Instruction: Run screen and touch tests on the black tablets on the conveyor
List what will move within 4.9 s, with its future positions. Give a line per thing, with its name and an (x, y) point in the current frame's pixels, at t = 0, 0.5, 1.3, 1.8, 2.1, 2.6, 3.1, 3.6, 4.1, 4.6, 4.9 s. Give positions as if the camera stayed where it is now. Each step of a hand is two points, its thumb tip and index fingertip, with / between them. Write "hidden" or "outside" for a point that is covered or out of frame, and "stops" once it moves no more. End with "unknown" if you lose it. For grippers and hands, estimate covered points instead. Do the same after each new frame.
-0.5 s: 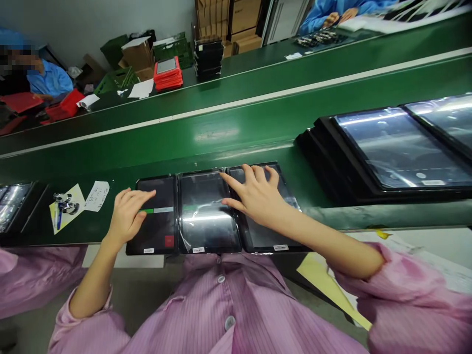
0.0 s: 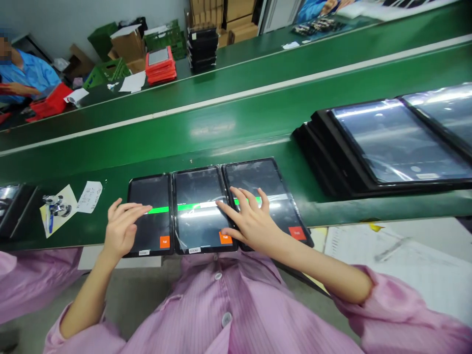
left hand: (139, 223)/(154, 209) (166, 193)/(171, 181) (167, 198)/(169, 194) (169, 197)/(170, 189) (169, 198)/(169, 190) (211, 188)/(220, 163) (211, 192)/(221, 183) (213, 193)/(223, 180) (147, 186)/(141, 173) (130, 201)/(130, 200) (123, 234)/(125, 228)
right hand: (222, 225)/(220, 202) (283, 204)/(276, 191) (283, 184)/(283, 179) (283, 183)/(281, 176) (283, 183)/(281, 175) (285, 182)/(287, 173) stops

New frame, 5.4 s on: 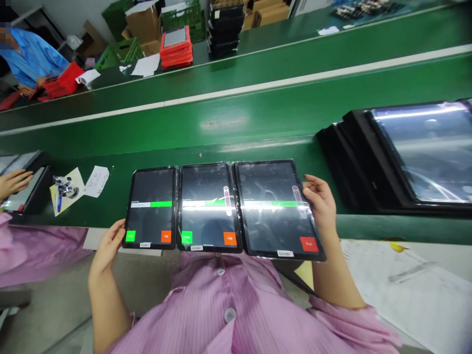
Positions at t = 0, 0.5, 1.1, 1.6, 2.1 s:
left hand: (125, 228)/(127, 221) (133, 232)/(121, 218) (192, 248)/(192, 242) (191, 250)/(192, 236) (173, 171)/(175, 167)
right hand: (301, 188)/(306, 179) (300, 190)/(306, 179) (303, 190)/(305, 180) (283, 261)/(269, 241) (261, 258)/(254, 242)

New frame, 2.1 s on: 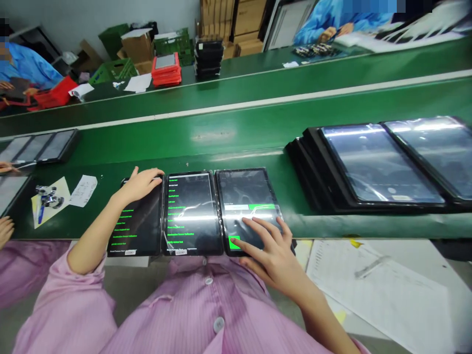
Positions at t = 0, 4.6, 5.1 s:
black tray of three tablets: (192, 212) (204, 205) (206, 203)
left hand: (160, 179)/(163, 175) (119, 201)/(133, 193) (126, 197)/(138, 197)

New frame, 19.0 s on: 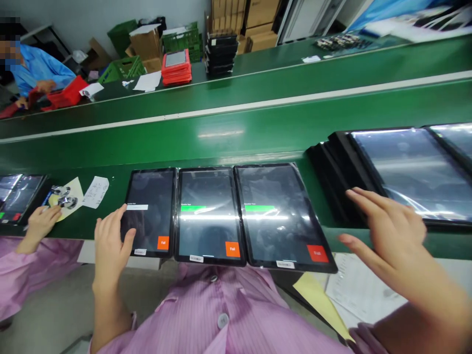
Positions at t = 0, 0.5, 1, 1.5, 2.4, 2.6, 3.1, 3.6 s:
left hand: (133, 227)/(127, 206) (136, 223)/(130, 197) (167, 200)/(171, 171) (152, 211)/(161, 184) (147, 182)/(151, 165) (147, 170)/(153, 166) (182, 158)/(176, 167) unknown
right hand: (341, 233)/(349, 189) (288, 227)/(279, 175) (218, 195)/(216, 175) (258, 185)/(252, 166) (237, 190)/(231, 165) (290, 181)/(284, 165) (313, 180)/(309, 155) (290, 160)/(282, 153)

